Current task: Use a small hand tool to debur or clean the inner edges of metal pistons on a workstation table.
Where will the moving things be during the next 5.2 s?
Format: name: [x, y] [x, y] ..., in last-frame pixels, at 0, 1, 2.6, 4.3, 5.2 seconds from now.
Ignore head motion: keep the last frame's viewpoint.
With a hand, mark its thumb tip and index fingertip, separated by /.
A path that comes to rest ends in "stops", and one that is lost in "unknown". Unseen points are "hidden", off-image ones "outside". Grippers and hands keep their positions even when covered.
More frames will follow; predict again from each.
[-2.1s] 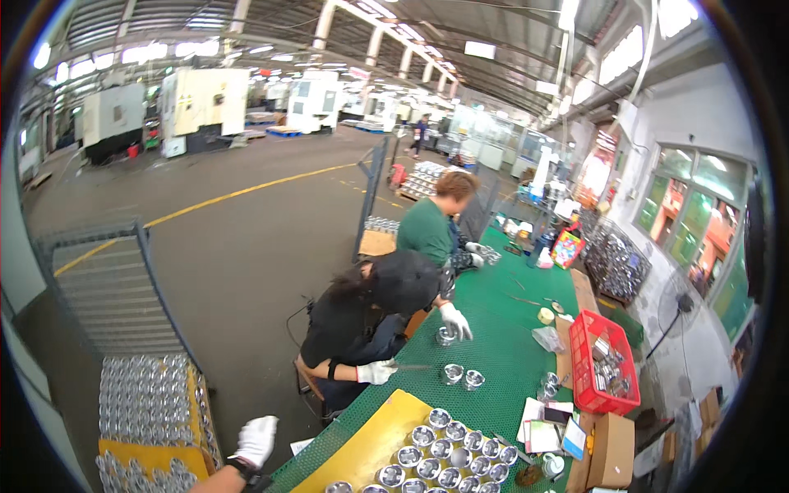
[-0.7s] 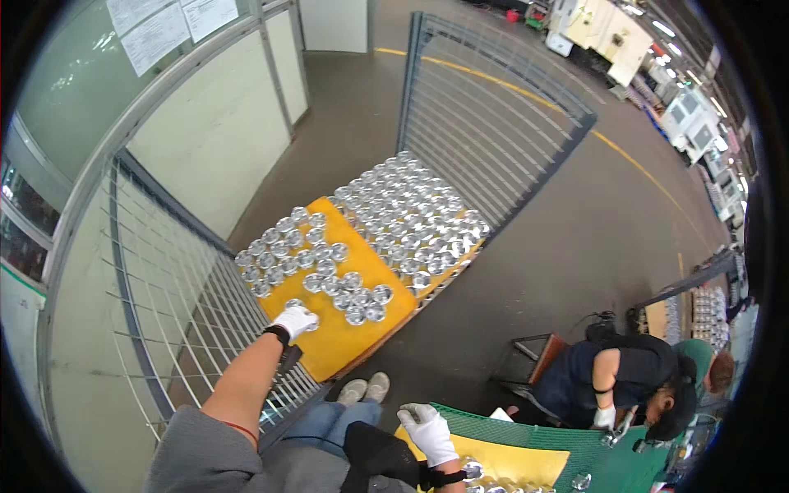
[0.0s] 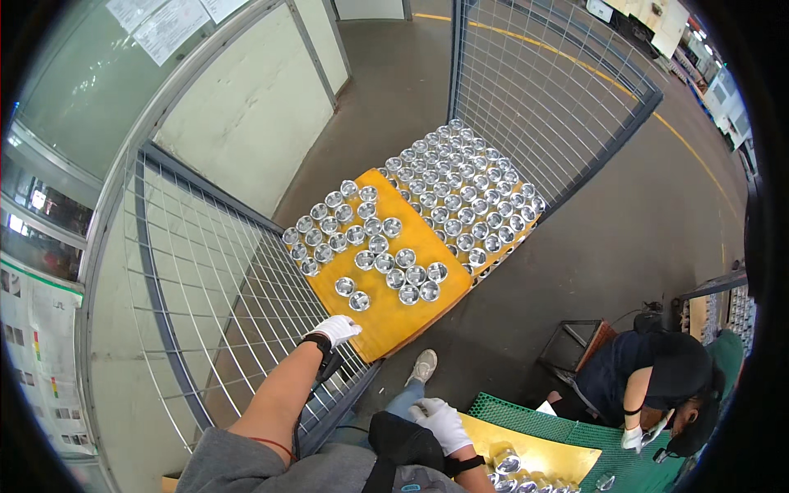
right hand: [410, 410]/[416, 406] [308, 444]/[312, 416] [421, 476]/[419, 457] [361, 283]/[384, 271] outside

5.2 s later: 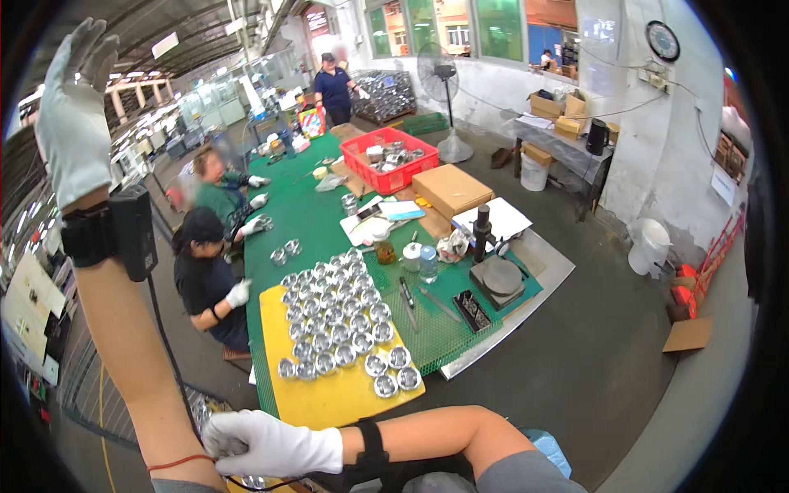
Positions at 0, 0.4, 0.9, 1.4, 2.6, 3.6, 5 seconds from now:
small pink plastic vial: hidden hidden hidden hidden hidden [447, 202] [547, 76]
left hand: [63, 60]/[79, 32] [201, 17]/[211, 3] [515, 255]/[514, 256] [557, 251]/[553, 241] [554, 266]/[555, 269] [556, 243]/[552, 244] [560, 144]/[561, 138]
right hand: [223, 463]/[207, 441] [350, 366]/[330, 339] [542, 247]/[515, 249] [561, 241]/[551, 247] [530, 248]/[532, 252] [448, 203]/[452, 207] [548, 77]/[545, 75]

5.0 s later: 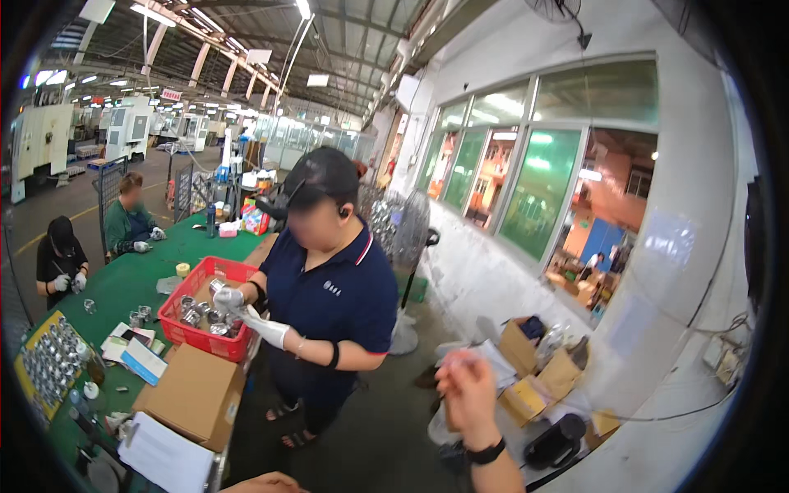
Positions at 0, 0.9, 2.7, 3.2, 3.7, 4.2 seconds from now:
small pink plastic vial: [451, 360] [404, 243] hidden [469, 270] [422, 260] [414, 249]
left hand: outside [303, 278]/[302, 266] [491, 263]/[504, 267] [353, 345]/[355, 347] [252, 346]/[254, 343] [308, 271]/[310, 259]
right hand: [451, 364]/[450, 354] [405, 244]/[404, 242] [339, 200]/[334, 199] [469, 271]/[469, 267] [420, 262]/[421, 259] [414, 249]/[413, 248]

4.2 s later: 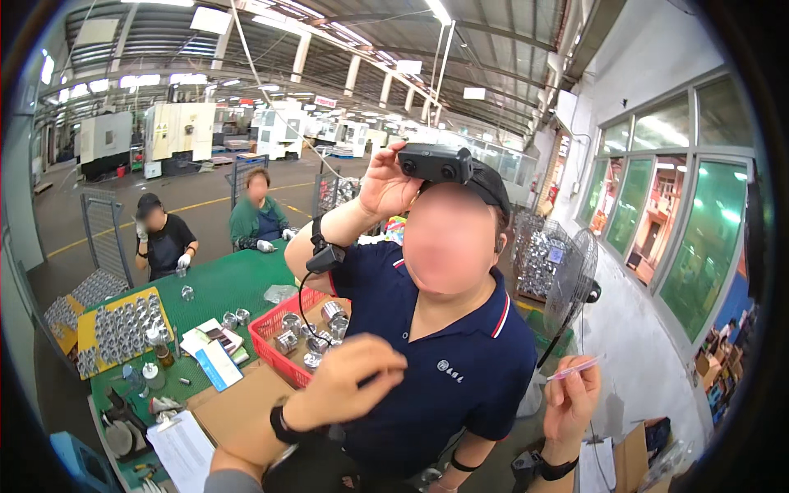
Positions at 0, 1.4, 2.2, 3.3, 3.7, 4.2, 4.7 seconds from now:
small pink plastic vial: [572, 369] [517, 244] [528, 235] [521, 212] [514, 208] [508, 205] [505, 200]
left hand: [394, 373]/[400, 359] [462, 229]/[484, 180] [483, 225]/[498, 169] [480, 208]/[492, 166] [475, 205]/[486, 162] [471, 206]/[481, 158] [464, 199]/[477, 154]
right hand: [572, 371]/[572, 366] [519, 241]/[516, 241] [529, 232]/[528, 232] [506, 216]/[511, 216] [499, 213]/[503, 214] [491, 213]/[495, 211] [488, 207]/[492, 207]

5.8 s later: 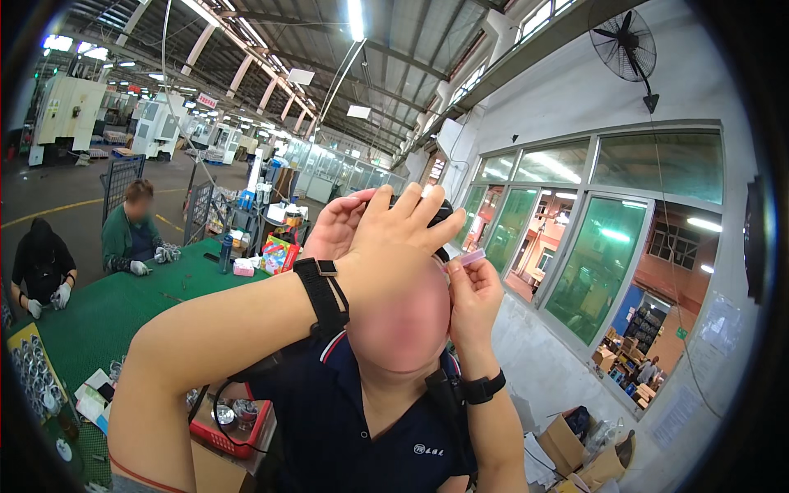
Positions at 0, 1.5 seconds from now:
small pink plastic vial: [469, 258] [505, 282]
left hand: [437, 257]/[454, 212] [385, 277]/[414, 250]
right hand: [451, 262]/[452, 262] [500, 280]/[499, 280]

